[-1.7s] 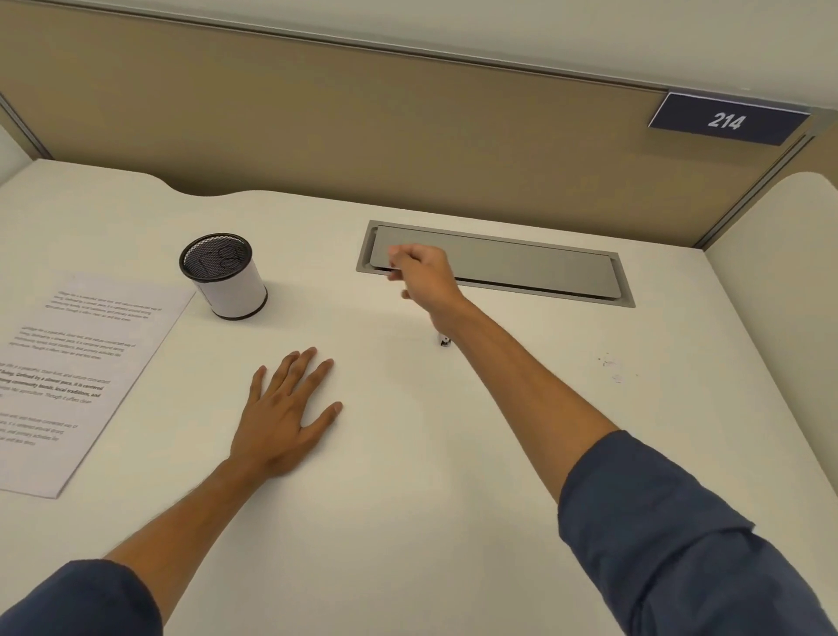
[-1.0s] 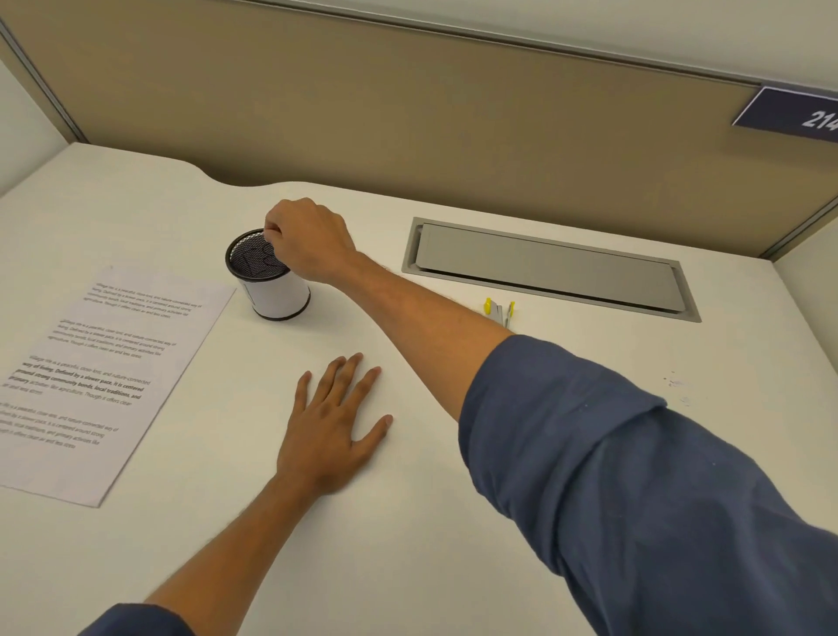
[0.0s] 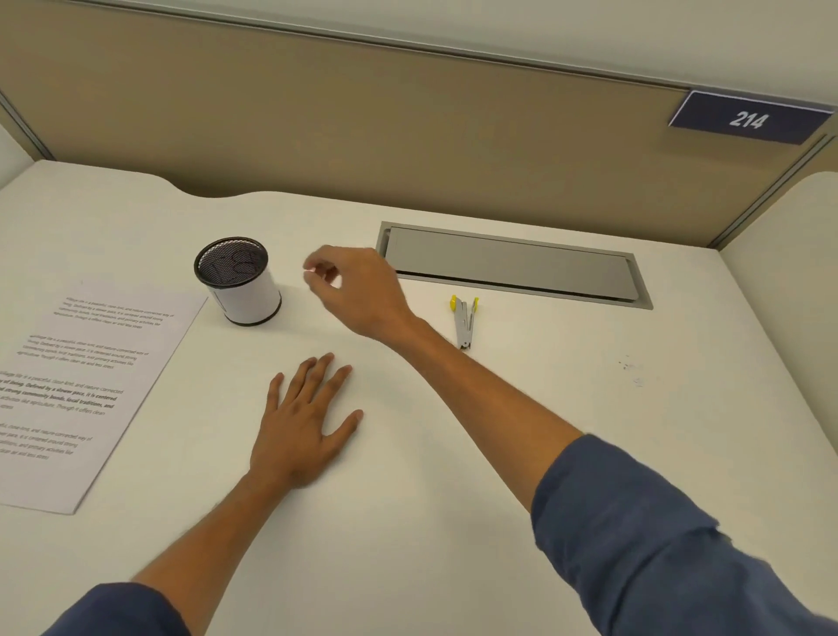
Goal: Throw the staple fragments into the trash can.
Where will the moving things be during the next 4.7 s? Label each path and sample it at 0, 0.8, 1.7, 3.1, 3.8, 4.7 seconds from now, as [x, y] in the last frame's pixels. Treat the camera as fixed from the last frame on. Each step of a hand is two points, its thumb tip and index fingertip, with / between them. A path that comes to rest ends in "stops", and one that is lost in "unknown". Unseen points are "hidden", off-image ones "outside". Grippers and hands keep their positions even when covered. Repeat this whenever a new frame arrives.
pinch of tiny staple fragments: [630, 368] [630, 368] [630, 368] hidden [632, 352] [337, 235]
right hand: [313, 272]/[308, 270] [665, 387]/[660, 370] [653, 372]/[642, 368] [648, 381]/[635, 371] [636, 352]/[643, 345] [333, 236]/[335, 227]

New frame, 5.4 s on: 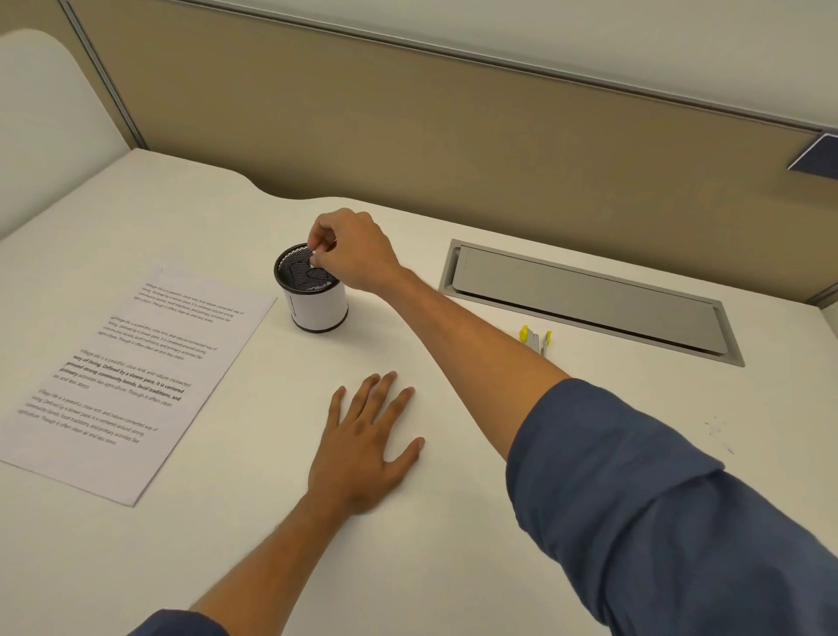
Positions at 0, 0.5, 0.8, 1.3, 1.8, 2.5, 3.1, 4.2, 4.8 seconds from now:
pinch of tiny staple fragments: [717, 430] [717, 430] [717, 430] [717, 430] [717, 430] [717, 430] [737, 444] hidden [736, 436]
left hand: [416, 434]/[407, 382] [415, 434]/[406, 381] [417, 434]/[407, 384] [416, 438]/[410, 387] [419, 442]/[408, 396] [440, 450]/[433, 402] stops
right hand: [326, 258]/[313, 253] [324, 265]/[311, 263] [314, 267]/[312, 264] [474, 337]/[467, 331] [740, 451]/[718, 428] [750, 447]/[721, 423] [730, 446]/[723, 438] [736, 440]/[725, 446] [736, 431]/[722, 432]

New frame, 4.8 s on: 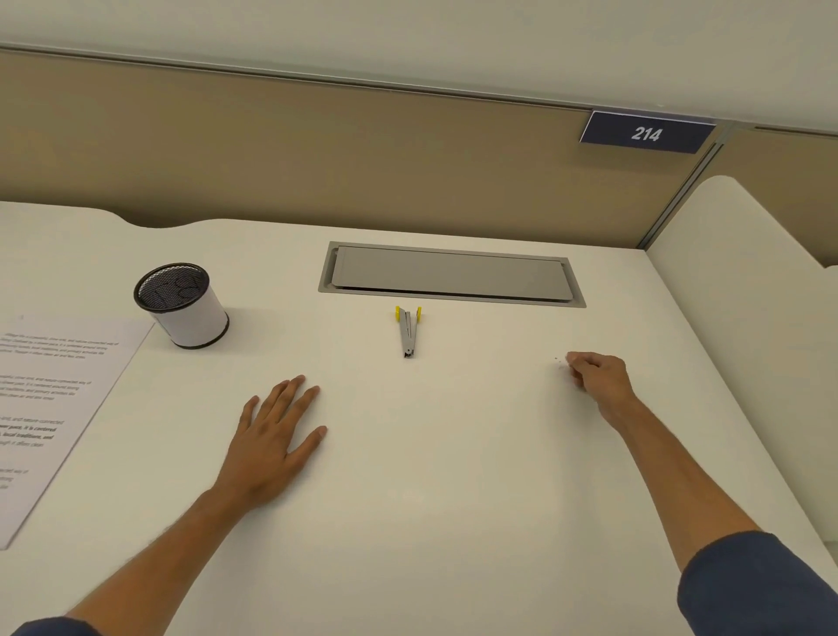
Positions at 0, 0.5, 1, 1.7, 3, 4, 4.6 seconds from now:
pinch of tiny staple fragments: [567, 362] [448, 316] [248, 264] [166, 279] hidden hidden hidden
left hand: [316, 429]/[313, 387] [292, 424]/[291, 380] [291, 420]/[289, 376] [292, 420]/[285, 373] [329, 416]/[325, 386] stops
right hand: [572, 359]/[563, 362] [450, 311]/[445, 313] [252, 267]/[250, 270] [185, 277]/[172, 276] [472, 306]/[469, 304] [588, 377]/[565, 363] [572, 373]/[566, 371]

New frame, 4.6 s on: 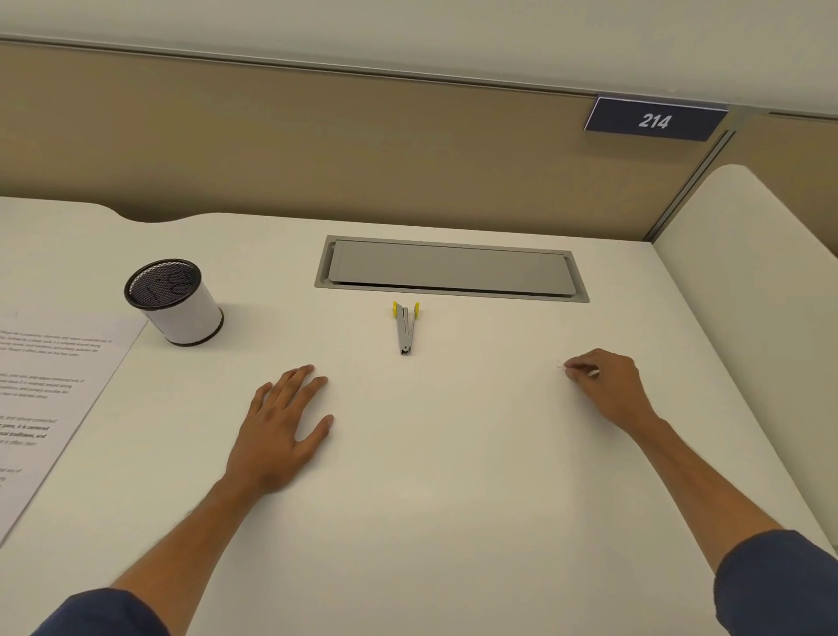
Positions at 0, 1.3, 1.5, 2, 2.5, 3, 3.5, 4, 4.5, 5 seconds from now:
pinch of tiny staple fragments: [564, 366] [560, 364] [559, 362] [530, 341] [499, 319] [224, 267] [169, 284] hidden hidden hidden
right hand: [573, 371]/[567, 368] [564, 362]/[564, 365] [565, 360]/[560, 361] [567, 362]/[565, 370] [488, 320]/[484, 318] [220, 270]/[221, 273] [175, 281]/[168, 279] [187, 272]/[182, 274] [431, 352]/[434, 345] [516, 378]/[543, 352]

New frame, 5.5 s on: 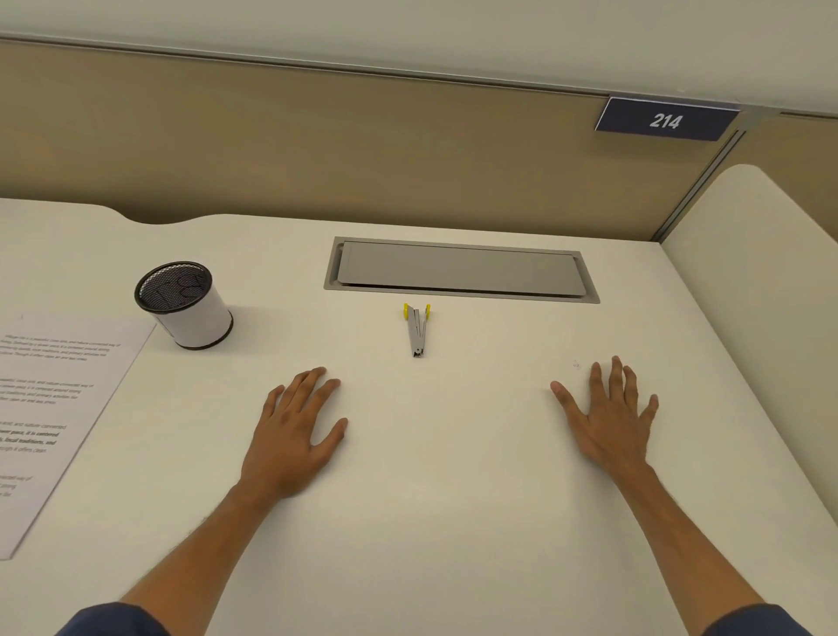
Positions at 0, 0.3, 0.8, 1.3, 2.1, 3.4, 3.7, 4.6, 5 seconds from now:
pinch of tiny staple fragments: [577, 366] [577, 366] [577, 366] [577, 366] [576, 363] hidden [550, 338] [187, 272] hidden
right hand: [560, 389]/[598, 365] [560, 384]/[587, 359] [580, 367]/[575, 360] [584, 364]/[579, 361] [583, 363]/[577, 364] [588, 385]/[582, 378] [556, 345]/[543, 341] [190, 269]/[189, 275] [191, 281]/[180, 278]

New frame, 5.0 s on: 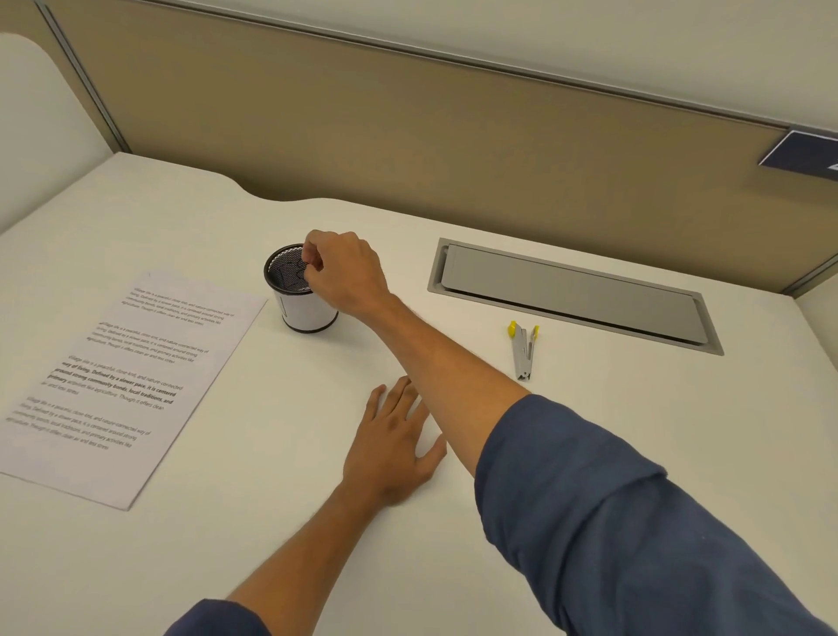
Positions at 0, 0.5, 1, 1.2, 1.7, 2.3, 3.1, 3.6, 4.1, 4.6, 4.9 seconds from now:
single tiny staple fragment: hidden hidden [458, 360] [458, 360] [458, 360] hidden hidden [454, 352] [443, 343] [431, 333] [320, 250]
right hand: [321, 267]/[310, 262] [328, 267]/[325, 261] [550, 387]/[546, 377] [588, 402]/[577, 392] [567, 384]/[556, 393] [512, 362]/[504, 372] [460, 353]/[458, 360] [459, 351]/[451, 350] [470, 350]/[458, 348] [428, 323]/[423, 331] [328, 251]/[325, 258]

